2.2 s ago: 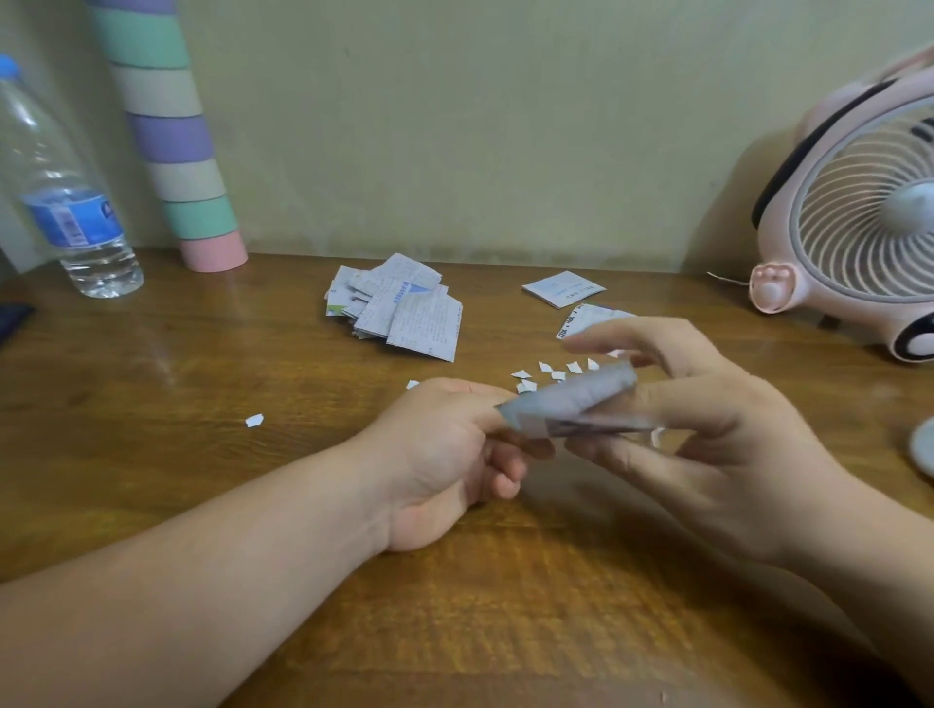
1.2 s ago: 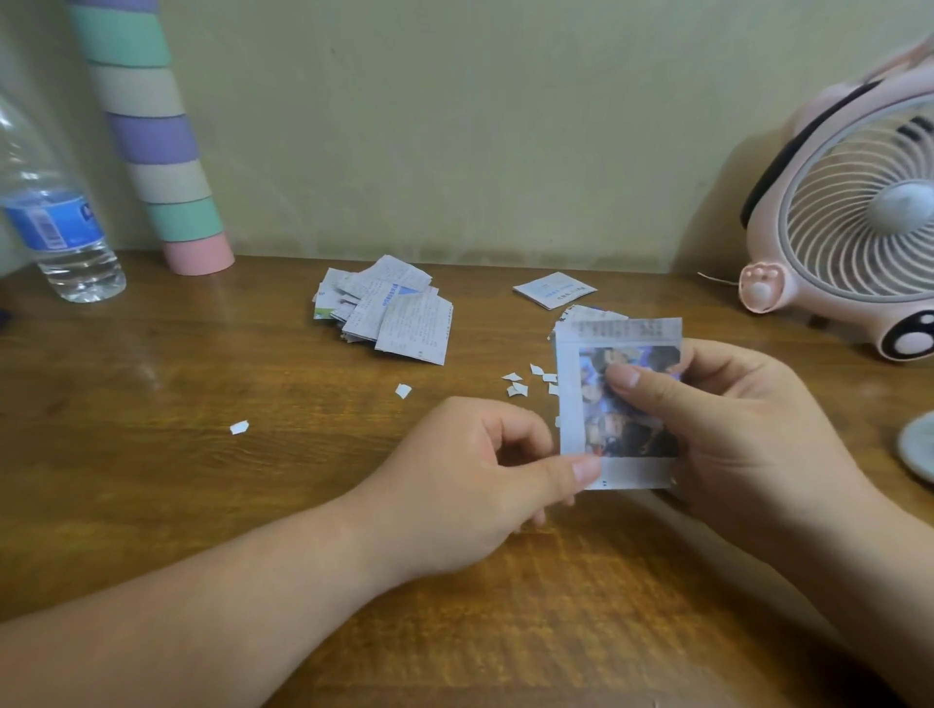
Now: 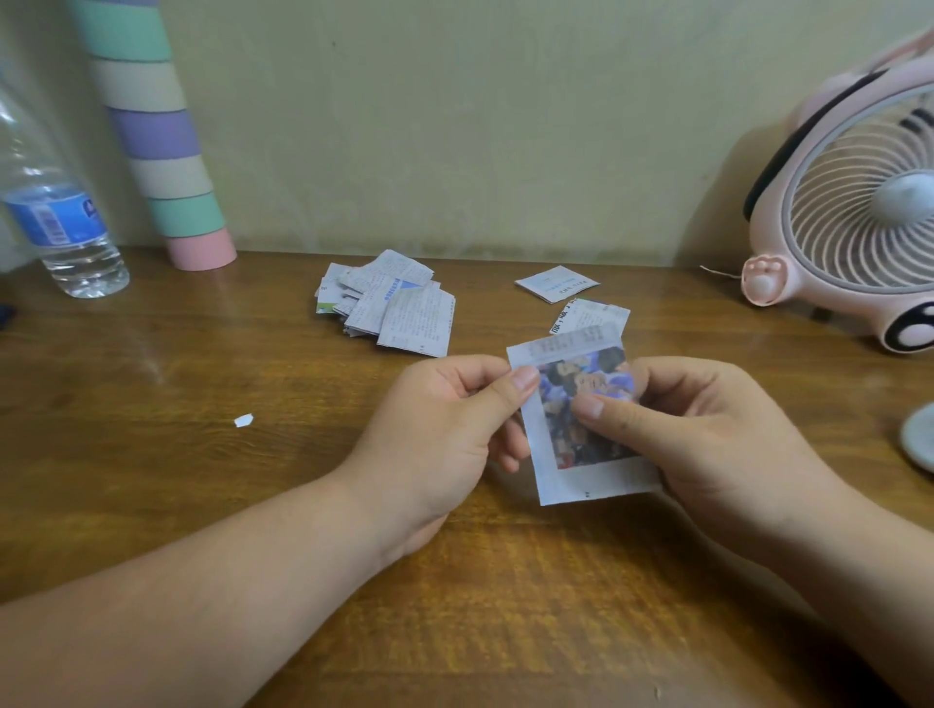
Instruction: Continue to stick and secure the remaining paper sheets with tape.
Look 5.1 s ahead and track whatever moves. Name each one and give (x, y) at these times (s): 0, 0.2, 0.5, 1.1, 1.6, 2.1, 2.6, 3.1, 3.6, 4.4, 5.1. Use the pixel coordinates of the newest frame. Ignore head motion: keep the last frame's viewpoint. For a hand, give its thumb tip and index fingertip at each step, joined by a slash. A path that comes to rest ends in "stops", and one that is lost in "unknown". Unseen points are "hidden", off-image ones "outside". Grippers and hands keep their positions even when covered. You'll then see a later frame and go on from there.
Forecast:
newspaper piece with a photo of people: (584, 416) (582, 416) (582, 424) (565, 417) (563, 395) (550, 374) (542, 380) (573, 444) (568, 464) (560, 380) (485, 336)
left hand: (535, 374)/(550, 400) (543, 377)/(542, 396) (535, 374)/(545, 393) (504, 354)/(520, 384) (550, 380)/(546, 424) (528, 365)/(541, 398) (524, 366)/(543, 369) (551, 412)/(577, 405) (559, 421)/(578, 438) (540, 340)/(547, 374) (413, 297)/(414, 274)
right hand: (583, 406)/(579, 426) (579, 418)/(557, 419) (578, 423)/(561, 426) (557, 420)/(579, 441) (566, 426)/(573, 436) (570, 422)/(603, 405) (577, 404)/(578, 334) (566, 394)/(572, 424) (593, 399)/(568, 436) (609, 390)/(581, 420) (533, 352)/(529, 351)

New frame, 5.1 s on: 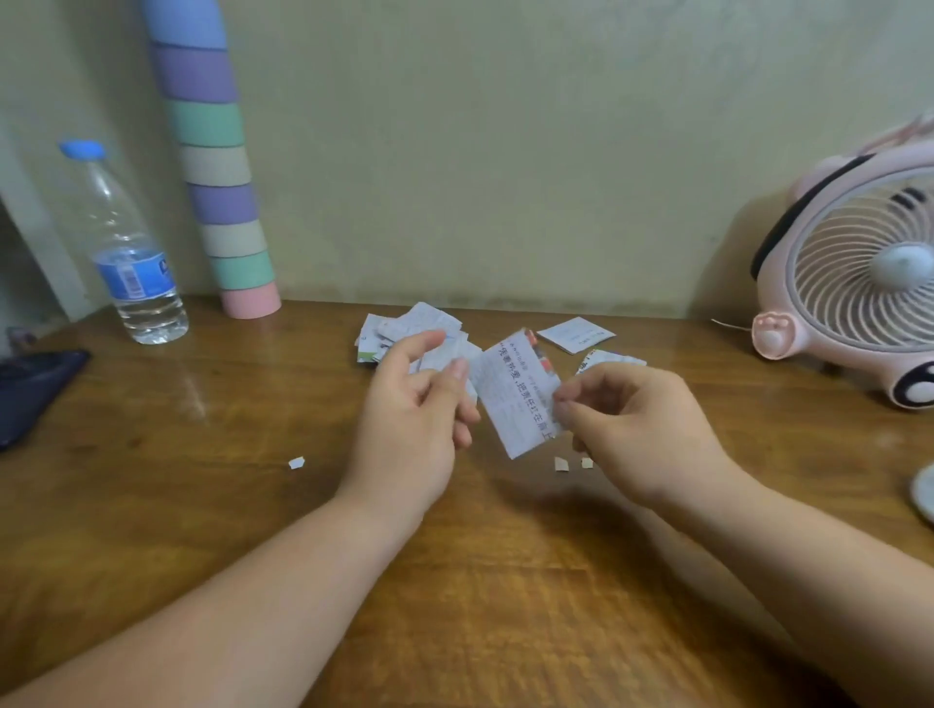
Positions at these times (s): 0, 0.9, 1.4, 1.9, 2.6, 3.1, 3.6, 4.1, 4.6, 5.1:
newspaper piece with a photo of people: (517, 391) (466, 356) stops
newspaper piece with a bold black headline: (610, 361) (610, 361) (604, 373) (615, 339) (593, 455) (611, 474) (603, 476) (605, 468) (587, 463) (581, 441)
newspaper piece with a purple and green picture: hidden hidden hidden hidden hidden hidden hidden (618, 492) (626, 477) (684, 397)
left hand: (456, 357)/(456, 337) (549, 416)/(484, 458) (551, 423)/(492, 465) (542, 414)/(523, 427) (567, 443)/(566, 433) (632, 513)/(584, 471) (621, 503)/(588, 483) (604, 482)/(577, 479) (580, 461)/(595, 480) (593, 463)/(555, 480)
right hand: (560, 406)/(558, 406) (593, 391)/(604, 367) (623, 387)/(615, 375) (653, 346)/(634, 334) (620, 436)/(630, 476) (616, 467)/(619, 495) (633, 452)/(621, 476) (643, 452)/(634, 474) (624, 441)/(613, 460) (687, 389)/(688, 402)

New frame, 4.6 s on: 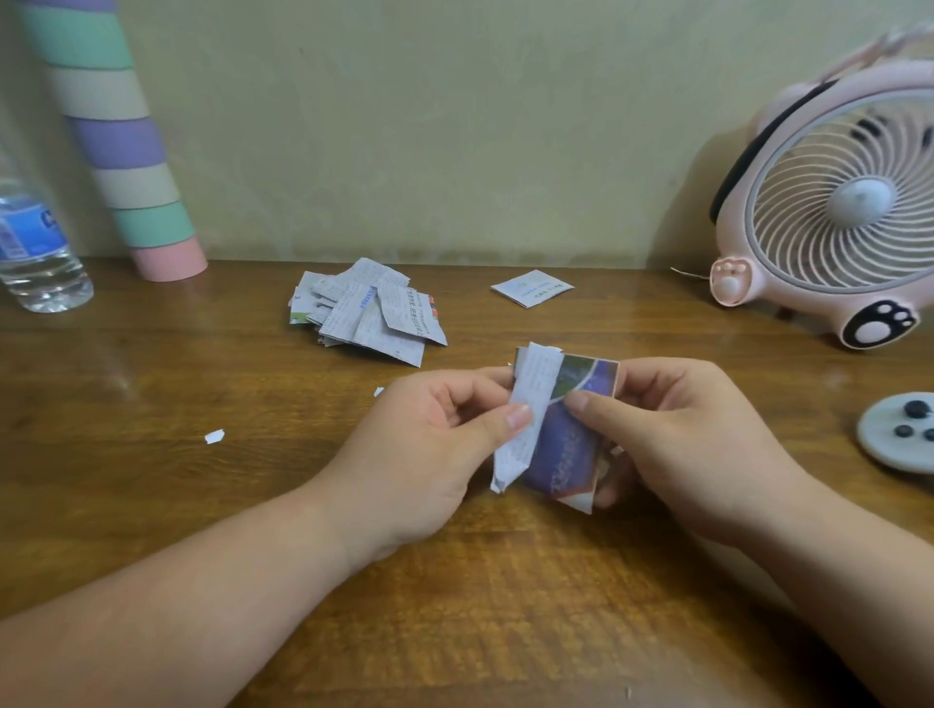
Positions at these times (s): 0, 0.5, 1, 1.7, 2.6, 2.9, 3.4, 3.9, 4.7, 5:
newspaper piece with a bold black headline: (525, 418) (518, 395) (509, 445) (528, 459) (526, 442) (530, 438) (525, 528) (496, 550) stops
newspaper piece with a purple and green picture: (569, 431) (637, 345) (618, 341) stops
newspaper piece with a blue edge: hidden hidden hidden hidden (566, 410) (618, 324) (608, 362) stops
thin roll of white tape: (674, 457) (674, 457) (674, 457) (674, 457) (674, 457) (674, 457) (674, 457) (648, 459) (602, 477) (586, 466)
left hand: (523, 417)/(537, 436) (536, 418)/(494, 438) (569, 421)/(516, 405) (572, 477)/(524, 412) (501, 393)/(519, 411) (516, 386)/(504, 418) (545, 474)/(550, 372) (547, 466)/(543, 480) (550, 424)/(541, 396) (545, 408)/(547, 395)
right hand: (570, 393)/(560, 414) (640, 336)/(643, 350) (530, 410)/(563, 443) (564, 416)/(550, 438) (560, 403)/(589, 422) (643, 334)/(645, 349) (644, 353)/(661, 337) (634, 480)/(580, 398) (552, 421)/(553, 443) (546, 405)/(546, 428)

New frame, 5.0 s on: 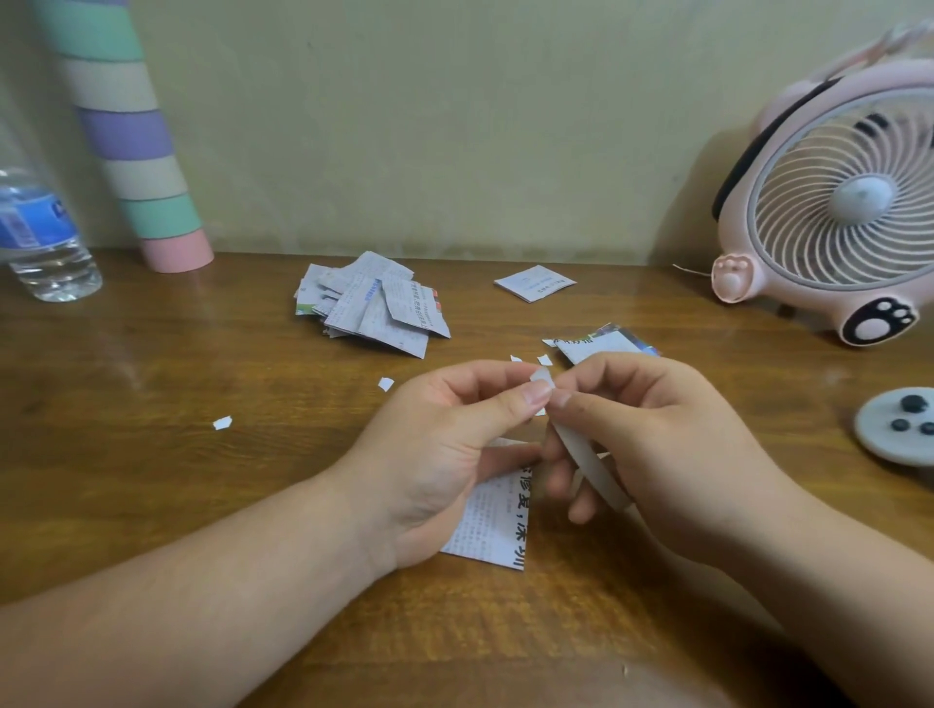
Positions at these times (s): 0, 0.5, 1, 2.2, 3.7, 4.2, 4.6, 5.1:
thin roll of white tape: (587, 454) (579, 456) hidden hidden (741, 458) stops
small piece of white tape: hidden (540, 370) hidden (533, 405) (537, 395) stops
left hand: (548, 396)/(550, 384) (550, 386)/(557, 372) (537, 383)/(545, 380) (551, 420)/(544, 422) (497, 368)/(554, 410) (481, 345)/(552, 398) stops
right hand: (548, 393)/(548, 416) (541, 387)/(545, 406) (524, 395)/(547, 430) (612, 419)/(600, 332) (543, 400)/(547, 404) (541, 395)/(547, 401) (540, 392)/(552, 401) (541, 389)/(556, 399)

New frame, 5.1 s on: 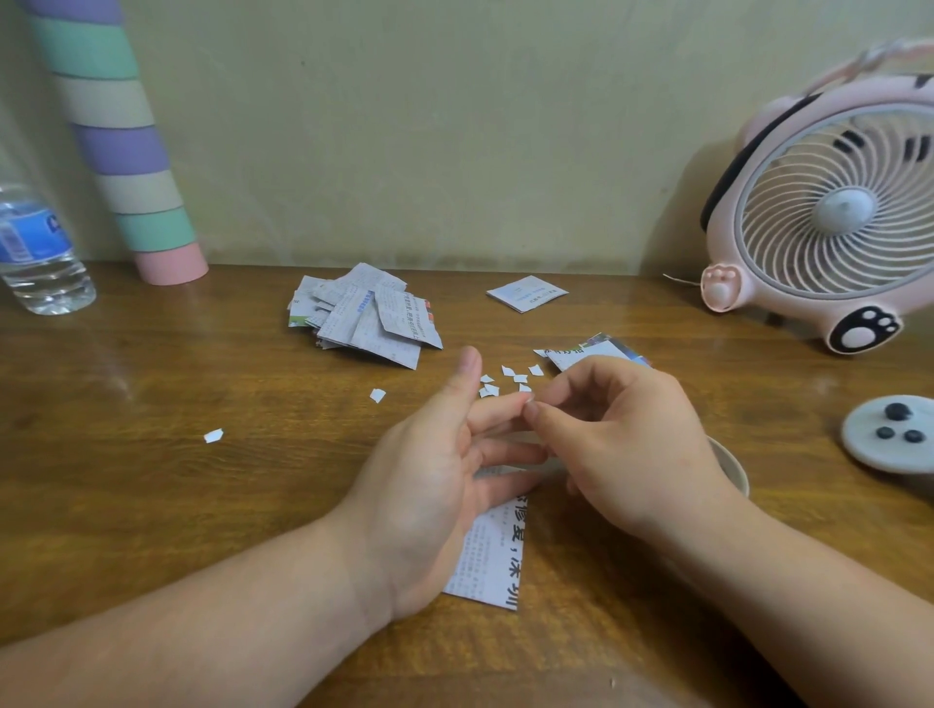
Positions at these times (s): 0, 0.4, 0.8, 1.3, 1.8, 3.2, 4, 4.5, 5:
newspaper piece with a bold black headline: (490, 550) (490, 550) (490, 550) (490, 550) (490, 550) (490, 550) (500, 571) (511, 570) (528, 515)
small piece of white tape: (528, 400) (527, 400) (526, 401) (525, 399) hidden (530, 365) stops
left hand: (469, 358)/(542, 404) (467, 356)/(540, 402) (470, 356)/(543, 402) (471, 354)/(541, 400) (492, 369)/(547, 395) (446, 362)/(473, 424) (432, 334)/(465, 432) (526, 497)/(526, 379) (515, 457)/(511, 348)
right hand: (530, 400)/(544, 410) (528, 399)/(536, 406) (525, 400)/(540, 409) (524, 402)/(544, 417) (541, 400)/(529, 425) (538, 387)/(521, 373) (498, 480)/(520, 446) (514, 513)/(519, 465) (521, 459)/(534, 414)

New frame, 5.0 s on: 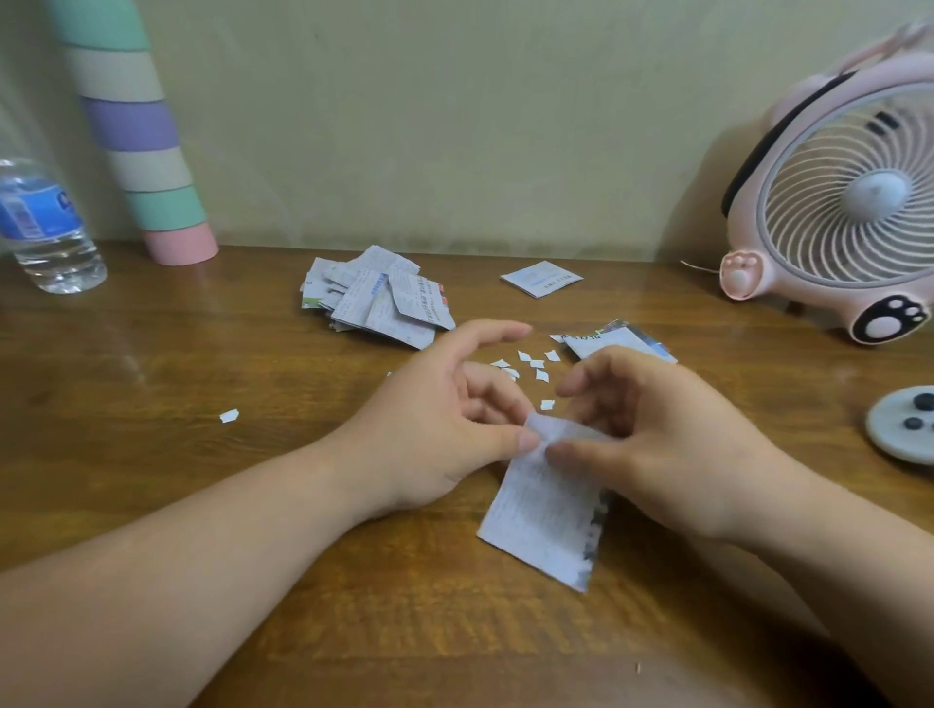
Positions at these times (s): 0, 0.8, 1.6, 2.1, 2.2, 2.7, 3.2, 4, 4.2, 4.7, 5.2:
newspaper piece with a bold black headline: (550, 499) (641, 453) (647, 452) (655, 452) (648, 439) (606, 426) (578, 433) (554, 414) (548, 409) (533, 396) (572, 417)
left hand: (536, 442)/(533, 330) (553, 424)/(572, 388) (550, 442)/(573, 412) (568, 439)/(587, 424) (571, 430)/(587, 426) (578, 438)/(586, 453) (554, 448)/(582, 441) (497, 453)/(570, 410) (500, 437)/(567, 384) (526, 392)/(513, 330) (530, 402)/(516, 334)
right hand: (542, 444)/(556, 398) (582, 400)/(548, 416) (582, 402)/(599, 438) (581, 414)/(574, 441) (579, 427)/(580, 455) (599, 431)/(592, 414) (585, 438)/(574, 436) (572, 396)/(575, 407) (573, 388)/(574, 399) (534, 428)/(530, 435) (575, 407)/(599, 351)

